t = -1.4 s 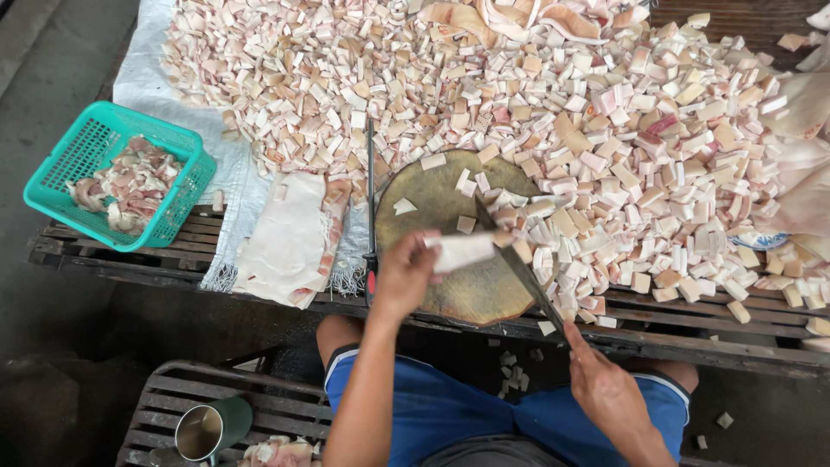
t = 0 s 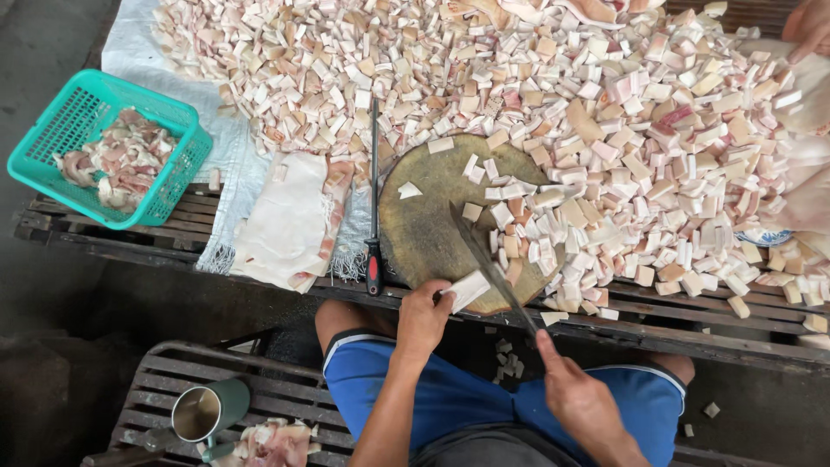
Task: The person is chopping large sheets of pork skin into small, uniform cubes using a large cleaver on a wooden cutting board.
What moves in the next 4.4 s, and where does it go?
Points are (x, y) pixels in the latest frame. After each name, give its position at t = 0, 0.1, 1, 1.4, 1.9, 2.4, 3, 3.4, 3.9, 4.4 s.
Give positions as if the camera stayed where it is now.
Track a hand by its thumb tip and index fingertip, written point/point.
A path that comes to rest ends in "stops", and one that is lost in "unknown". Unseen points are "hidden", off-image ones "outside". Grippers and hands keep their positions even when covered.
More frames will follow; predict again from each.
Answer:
large steel cleaver: (503, 285) (520, 283) (487, 293) (545, 266) (614, 260) (629, 272) (636, 270) (558, 287) (532, 268) (593, 220)
white pork skin strip: hidden hidden hidden hidden hidden (514, 181) (520, 181) (494, 151) (462, 259) (463, 284)
left hand: (450, 295)/(445, 286) (450, 293)/(445, 285) (456, 290)/(448, 284) (449, 292)/(438, 290) (507, 218)/(515, 200) (524, 216)/(525, 215) (515, 219)/(512, 219) (485, 155)/(480, 153) (440, 265)/(445, 243) (446, 305)/(437, 283)
right hand: (549, 373)/(543, 329) (562, 369)/(563, 331) (544, 374)/(536, 332) (564, 371)/(578, 337) (617, 356)/(637, 316) (626, 348)/(644, 317) (629, 352)/(651, 319) (582, 380)/(595, 340) (579, 348)/(578, 306) (603, 355)/(633, 322)

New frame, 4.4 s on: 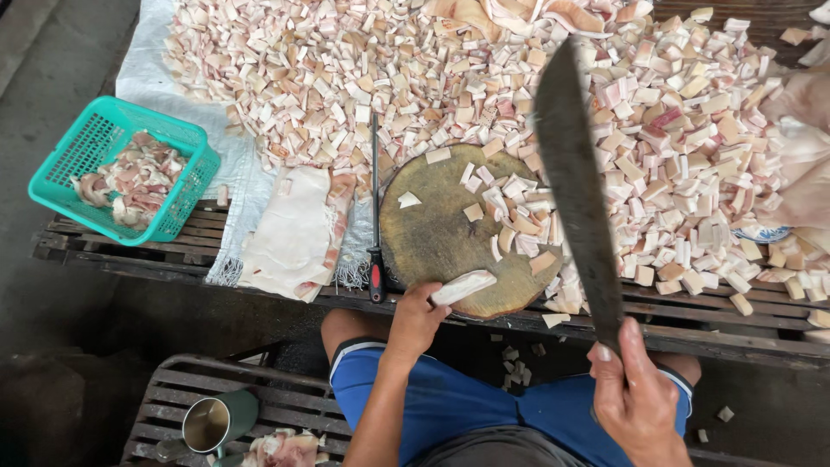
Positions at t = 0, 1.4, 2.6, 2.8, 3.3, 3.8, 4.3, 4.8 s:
large steel cleaver: (586, 221) (508, 295) (624, 262) (630, 259) (544, 238) (529, 254) (541, 260) (382, 259)
bunch of pork skin cubes: (519, 218) (519, 218) (555, 176) (566, 126) hidden hidden hidden hidden
left hand: (447, 308)/(438, 286) (469, 304)/(459, 290) (578, 207)/(532, 145) (601, 153)/(568, 80) (482, 176)/(486, 168) (404, 194)/(385, 177) (290, 254)/(266, 267) (277, 245)/(277, 249)
right hand: (600, 354)/(627, 320) (557, 377)/(553, 335) (616, 338)/(638, 313) (618, 332)/(642, 306) (547, 301)/(558, 273) (542, 312)/(541, 306) (546, 325)/(544, 328) (420, 313)/(421, 314)

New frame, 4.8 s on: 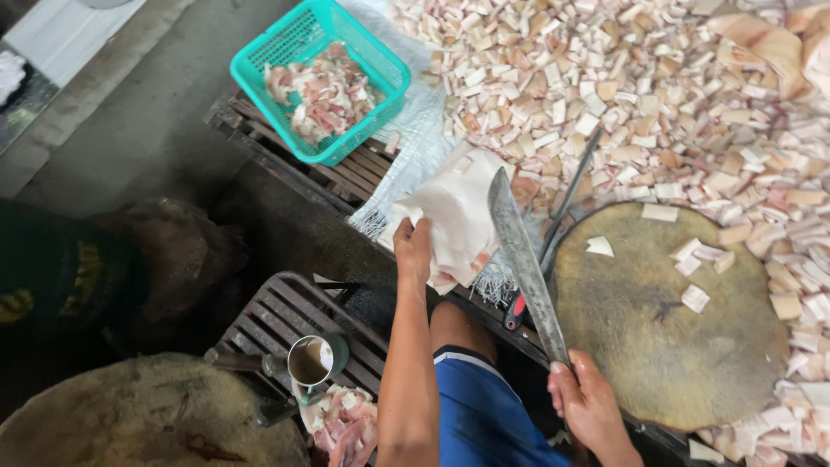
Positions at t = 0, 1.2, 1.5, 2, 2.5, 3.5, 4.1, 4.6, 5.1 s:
large steel cleaver: (533, 288) (742, 407) (712, 397) outside (735, 423) outside outside outside (773, 423)
white pork skin sheet: (451, 214) (679, 362) (670, 361) (668, 344) (674, 358) (663, 354) (639, 265) (646, 245) (646, 245)
squarish half sheet of pork skin: hidden hidden hidden hidden hidden hidden (737, 368) (725, 338) (699, 327)
left hand: (424, 220)/(418, 220) (616, 341)/(610, 339) (617, 352)/(603, 344) (623, 344)/(606, 337) (630, 355)/(609, 344) (617, 358)/(602, 349) (645, 252)/(599, 211) (726, 435)/(729, 424) (631, 324)/(633, 320)
right hand: (557, 371)/(555, 369) outside outside outside outside outside outside outside outside

